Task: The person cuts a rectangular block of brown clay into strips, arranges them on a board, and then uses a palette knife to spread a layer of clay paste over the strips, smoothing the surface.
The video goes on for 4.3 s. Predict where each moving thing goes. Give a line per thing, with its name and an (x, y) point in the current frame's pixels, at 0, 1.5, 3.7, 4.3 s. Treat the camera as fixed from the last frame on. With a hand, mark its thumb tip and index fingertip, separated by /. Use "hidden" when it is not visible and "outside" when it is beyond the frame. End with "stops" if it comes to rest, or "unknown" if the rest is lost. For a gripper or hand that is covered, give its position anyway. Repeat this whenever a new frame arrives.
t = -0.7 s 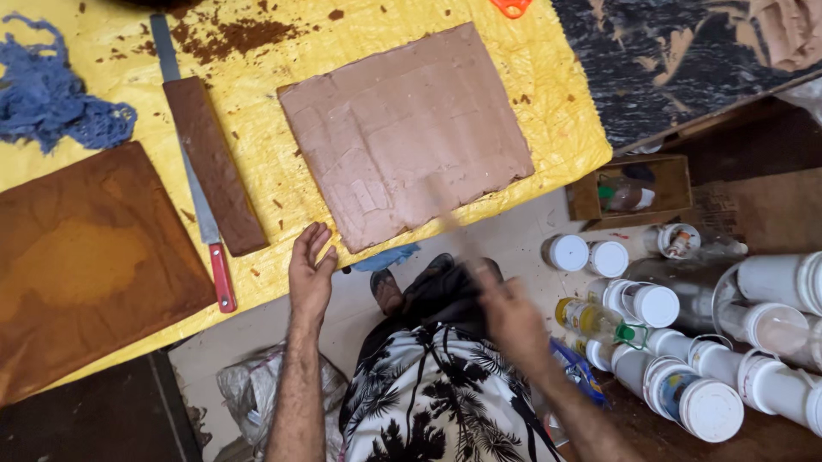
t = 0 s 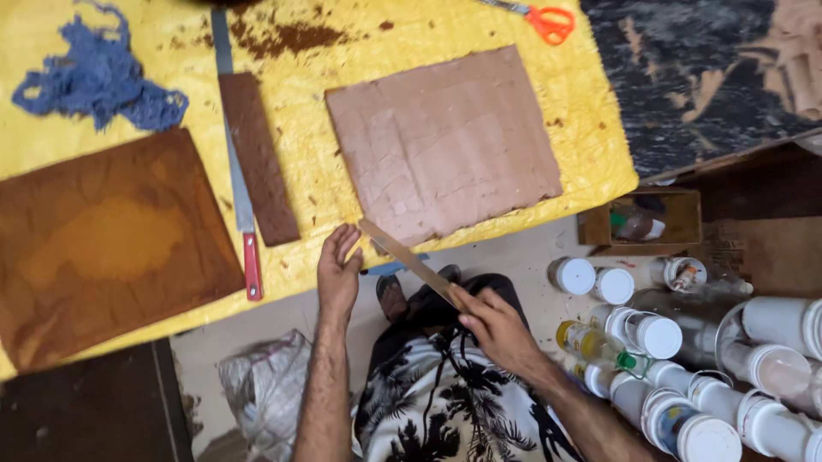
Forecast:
palette knife with blue handle: (443, 287) (765, 120) (702, 213) (447, 198)
right hand: (471, 312)/(463, 279) (765, 128)/(773, 105) (726, 222)/(713, 207) (479, 201)/(453, 190)

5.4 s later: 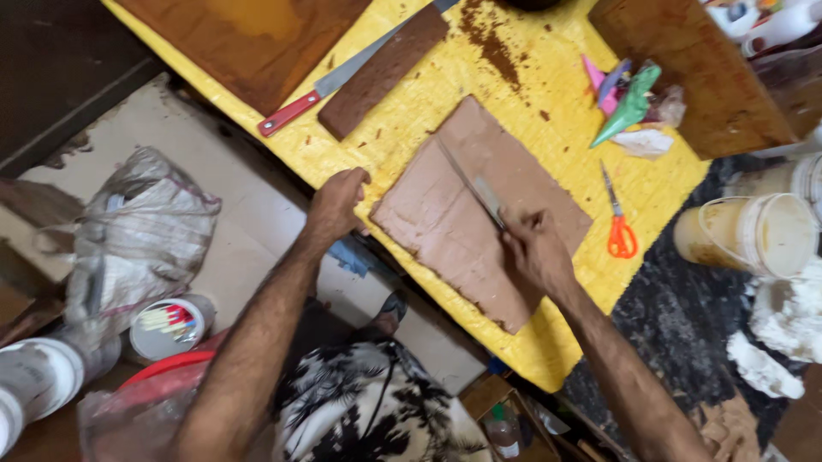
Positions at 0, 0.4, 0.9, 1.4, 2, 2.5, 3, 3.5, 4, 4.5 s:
palette knife with blue handle: (495, 214) (494, 267) (540, 122) (488, 200) (633, 347) (541, 354) (618, 391) (637, 389) hidden hidden
left hand: (364, 228)/(368, 183) (366, 219)/(369, 178) (371, 221)/(368, 175) (377, 201)/(377, 166) (380, 220)/(376, 171) (374, 230)/(371, 181) (378, 240)/(376, 190) (360, 241)/(367, 195) (311, 100)/(304, 79) outside
right hand: (503, 239)/(496, 213) (499, 282)/(497, 256) (531, 129)/(510, 118) (482, 211)/(447, 191) (629, 360)/(594, 326) (533, 406)/(540, 371) (584, 409)/(610, 391) (624, 398)/(645, 404) (516, 282)/(515, 263) (310, 41)/(371, 41)

